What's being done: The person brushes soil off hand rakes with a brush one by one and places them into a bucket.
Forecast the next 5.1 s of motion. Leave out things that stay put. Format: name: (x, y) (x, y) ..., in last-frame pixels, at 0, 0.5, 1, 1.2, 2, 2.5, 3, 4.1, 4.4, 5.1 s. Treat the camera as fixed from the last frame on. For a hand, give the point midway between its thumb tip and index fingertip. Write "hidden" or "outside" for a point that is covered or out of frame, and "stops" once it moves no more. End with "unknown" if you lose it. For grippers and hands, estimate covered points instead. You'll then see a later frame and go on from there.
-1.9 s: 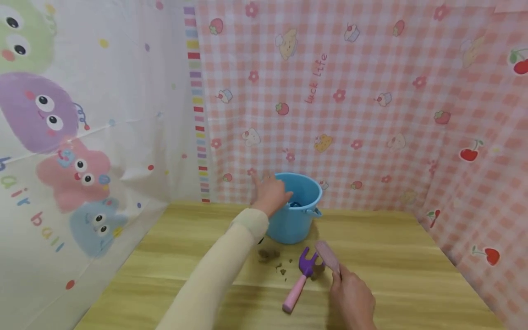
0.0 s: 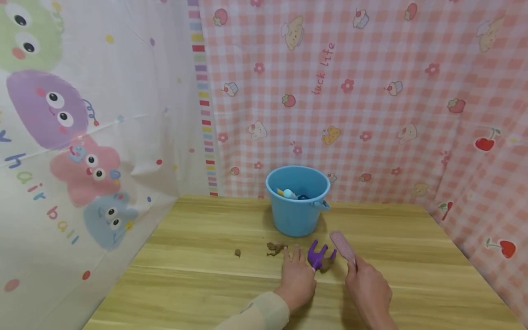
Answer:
purple hand rake with pink handle: (314, 269) (310, 258) (288, 250) (282, 252) stops
pink cleaning brush: (345, 250) (346, 250) (330, 244) (316, 248) (307, 254) (310, 249) (304, 253) (305, 254) (311, 254) (317, 247)
left hand: (308, 272) (299, 258) (279, 254) (273, 257) (271, 256) (275, 251) (272, 254) stops
right hand: (347, 255) (348, 255) (334, 251) (321, 253) (311, 259) (315, 255) (310, 257) (313, 258) (317, 259) (321, 253)

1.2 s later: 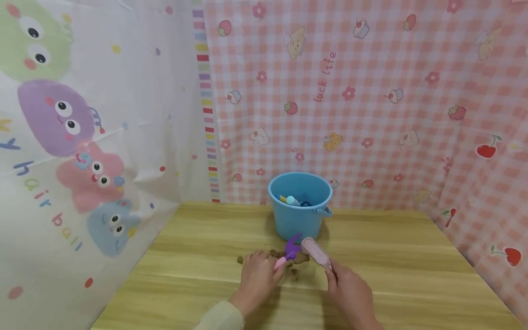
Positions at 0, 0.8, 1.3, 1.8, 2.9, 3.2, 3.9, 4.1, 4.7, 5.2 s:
pink cleaning brush: (319, 255) (310, 260) (313, 256) (307, 259) (308, 261) (314, 260) (320, 253) (316, 259) (325, 258) (309, 258)
right hand: (325, 260) (315, 266) (318, 261) (313, 263) (316, 265) (321, 266) (325, 260) (321, 263) (330, 264) (314, 264)

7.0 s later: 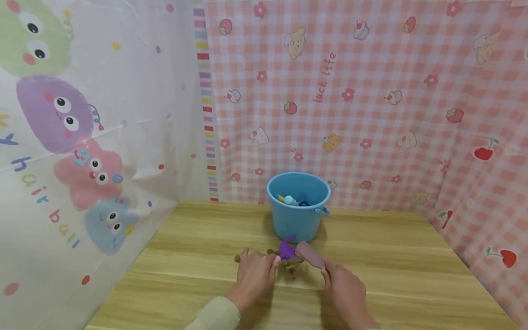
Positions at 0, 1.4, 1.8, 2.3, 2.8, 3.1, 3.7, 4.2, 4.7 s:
pink cleaning brush: (314, 258) (310, 255) (329, 257) (321, 259) (305, 259) (311, 260) (306, 256) (312, 255) (313, 258)
right hand: (318, 262) (317, 260) (331, 261) (325, 263) (314, 262) (317, 263) (313, 260) (317, 260) (318, 260)

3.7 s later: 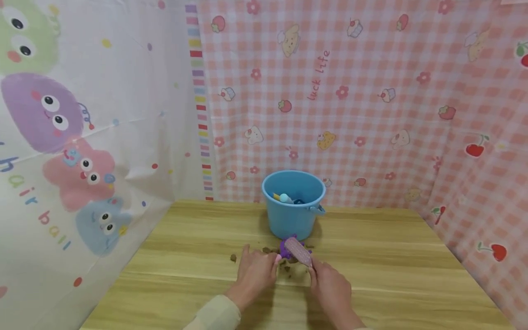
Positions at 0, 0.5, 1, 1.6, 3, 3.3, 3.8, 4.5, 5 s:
pink cleaning brush: (301, 254) (307, 253) (309, 256) (298, 252) (310, 252) (321, 251) (310, 251) (324, 249) (311, 249)
right hand: (308, 258) (313, 258) (314, 258) (306, 257) (315, 256) (323, 254) (315, 254) (327, 252) (316, 253)

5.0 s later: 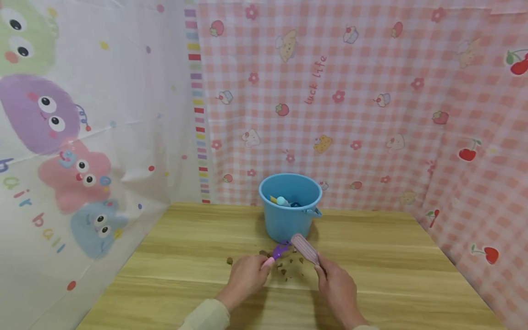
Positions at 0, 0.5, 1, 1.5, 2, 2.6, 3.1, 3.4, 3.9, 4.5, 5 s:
pink cleaning brush: (308, 251) (315, 245) (294, 253) (299, 255) (309, 254) (299, 254) (308, 256) (314, 255) (310, 248) (314, 255) (305, 250)
right hand: (312, 255) (318, 249) (301, 256) (305, 257) (314, 257) (308, 256) (313, 260) (319, 260) (316, 252) (319, 258) (312, 255)

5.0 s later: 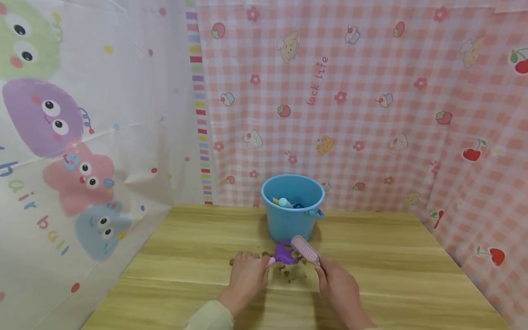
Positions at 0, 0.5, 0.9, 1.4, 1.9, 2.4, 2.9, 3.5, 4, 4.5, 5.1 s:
pink cleaning brush: (308, 252) (320, 259) (315, 247) (311, 256) (324, 248) (300, 255) (315, 247) (300, 255) (311, 251) (297, 251) (303, 252)
right hand: (315, 257) (324, 264) (320, 254) (317, 260) (328, 255) (307, 260) (318, 254) (307, 259) (316, 255) (305, 256) (310, 256)

